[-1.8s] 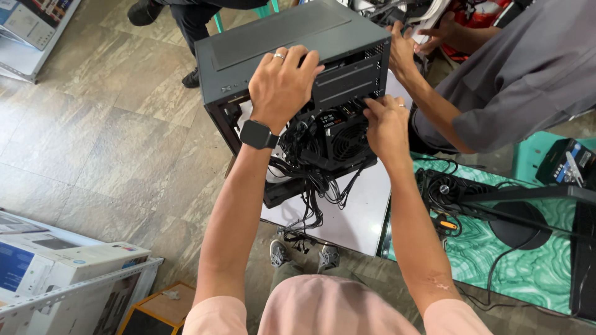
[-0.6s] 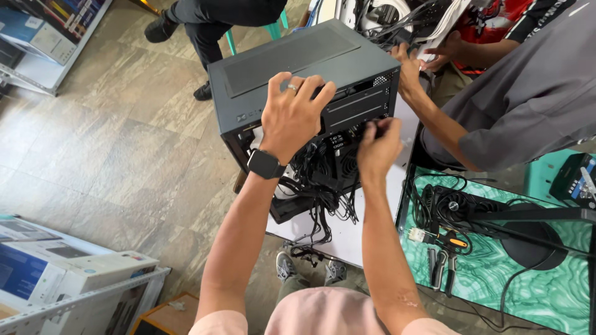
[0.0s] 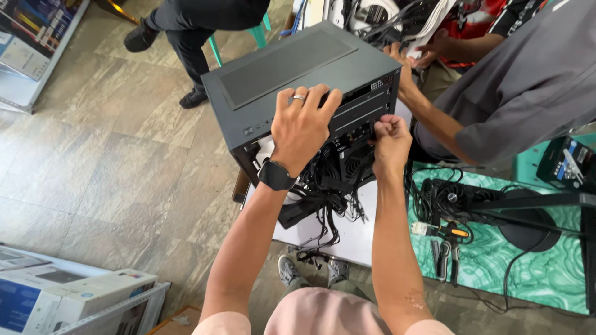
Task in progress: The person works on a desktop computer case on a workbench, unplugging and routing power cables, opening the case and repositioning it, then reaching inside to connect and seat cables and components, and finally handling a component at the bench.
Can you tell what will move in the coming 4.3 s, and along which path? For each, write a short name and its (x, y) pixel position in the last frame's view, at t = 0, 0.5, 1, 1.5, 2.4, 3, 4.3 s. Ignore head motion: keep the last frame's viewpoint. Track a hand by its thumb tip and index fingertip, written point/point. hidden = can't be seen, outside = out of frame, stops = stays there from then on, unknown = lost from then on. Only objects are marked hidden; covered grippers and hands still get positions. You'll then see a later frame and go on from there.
black desktop computer case: (302, 114) (297, 118) (299, 124) (301, 123) (306, 120) (321, 138) (308, 141)
left hand: (317, 108)/(334, 94) (316, 109)/(326, 99) (311, 105)/(318, 103) (307, 99)/(313, 102) (331, 113)/(323, 112) (360, 174)/(366, 169) (255, 119)/(237, 107)
right hand: (377, 122)/(381, 120) (368, 118)/(377, 118) (364, 114)/(376, 115) (356, 114)/(369, 112) (349, 132)/(361, 113) (374, 157)/(377, 158) (268, 220)/(277, 182)

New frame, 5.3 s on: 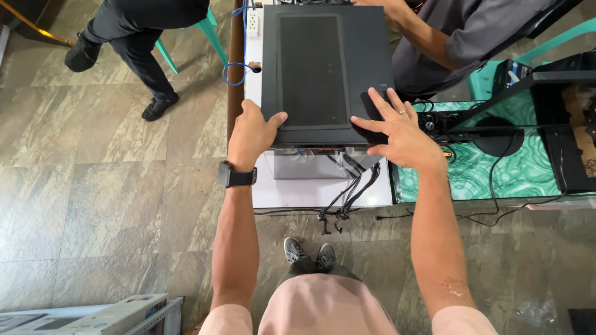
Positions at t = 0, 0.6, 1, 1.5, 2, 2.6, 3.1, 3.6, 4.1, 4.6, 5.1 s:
black desktop computer case: (326, 86) (314, 112) (305, 107) (286, 104) (283, 115) (279, 135) (287, 132) (293, 123) (287, 115) (288, 105) (291, 104)
left hand: (284, 114)/(255, 114) (298, 156)/(267, 162) (242, 132)/(240, 118) (233, 94)/(258, 79) (235, 121)/(253, 103) (250, 144)/(272, 131) (225, 81)/(246, 62) (227, 84)/(205, 61) (229, 81)/(205, 58) (229, 89)/(207, 66) (229, 87)/(209, 65)
right hand: (370, 158)/(352, 124) (385, 154)/(370, 127) (342, 167)/(343, 128) (262, 174)/(282, 141) (307, 195)/(302, 159) (358, 190)/(344, 155) (375, 117)/(370, 93) (387, 81)/(386, 60) (376, 93)/(388, 81) (244, 80)/(242, 53) (246, 72)/(246, 43)

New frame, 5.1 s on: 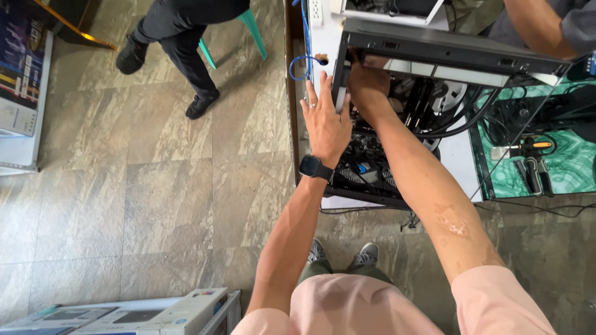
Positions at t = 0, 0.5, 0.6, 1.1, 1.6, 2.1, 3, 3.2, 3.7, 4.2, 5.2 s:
right hand: (351, 73)/(350, 40) (353, 64)/(351, 40) (351, 61)/(349, 39) (361, 64)/(361, 59) (361, 75)/(363, 68) (354, 93)/(350, 81) (362, 80)/(356, 73) (362, 81)/(362, 75) (369, 85)/(360, 69) (363, 90)/(358, 75) (351, 77)/(352, 69)

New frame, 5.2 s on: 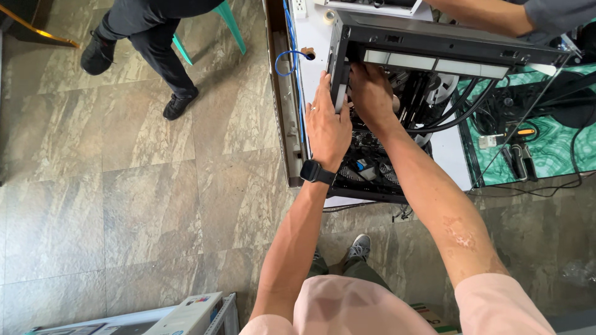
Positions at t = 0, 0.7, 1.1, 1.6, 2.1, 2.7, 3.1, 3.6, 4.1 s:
right hand: (350, 74)/(351, 66) (349, 71)/(348, 60) (346, 78)/(347, 65) (342, 78)/(345, 53) (345, 71)/(346, 55) (356, 82)/(364, 63) (355, 62)/(352, 66) (353, 50)/(353, 60) (345, 54)/(346, 41)

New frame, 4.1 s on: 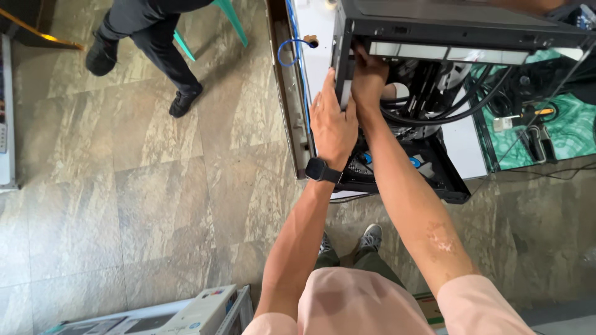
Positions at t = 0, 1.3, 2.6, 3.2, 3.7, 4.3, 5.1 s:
left hand: (349, 97)/(331, 71) (342, 97)/(325, 71) (346, 89)/(328, 66) (344, 87)/(325, 65) (346, 89)/(328, 64) (346, 80)/(332, 57) (342, 82)/(329, 59)
right hand: (352, 43)/(352, 29) (341, 69)/(344, 48) (336, 68)/(346, 20) (360, 82)/(361, 42) (355, 67)/(353, 36) (416, 82)/(409, 69) (425, 68)/(426, 61)

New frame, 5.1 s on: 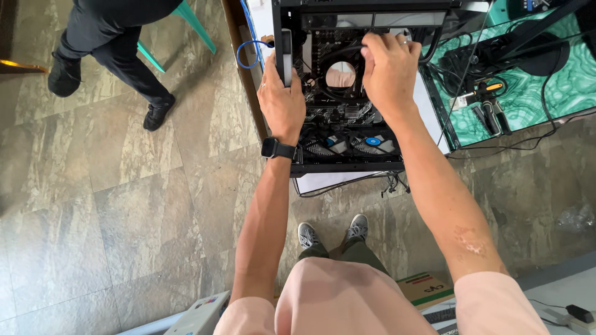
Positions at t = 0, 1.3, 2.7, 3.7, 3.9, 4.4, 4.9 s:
black desktop computer case: (359, 80) (358, 86) (355, 95) (353, 94) (353, 94) (347, 97) (341, 96)
left hand: (291, 71)/(275, 50) (291, 71)/(269, 49) (289, 83)/(269, 62) (287, 99)/(259, 81) (289, 99)/(258, 80) (285, 103)/(256, 82) (274, 102)/(249, 85)
right hand: (366, 50)/(364, 43) (321, 152)/(320, 144) (426, 120)/(444, 96) (433, 110)/(442, 82) (431, 110)/(440, 81) (431, 108)/(440, 77) (405, 161)/(431, 145)

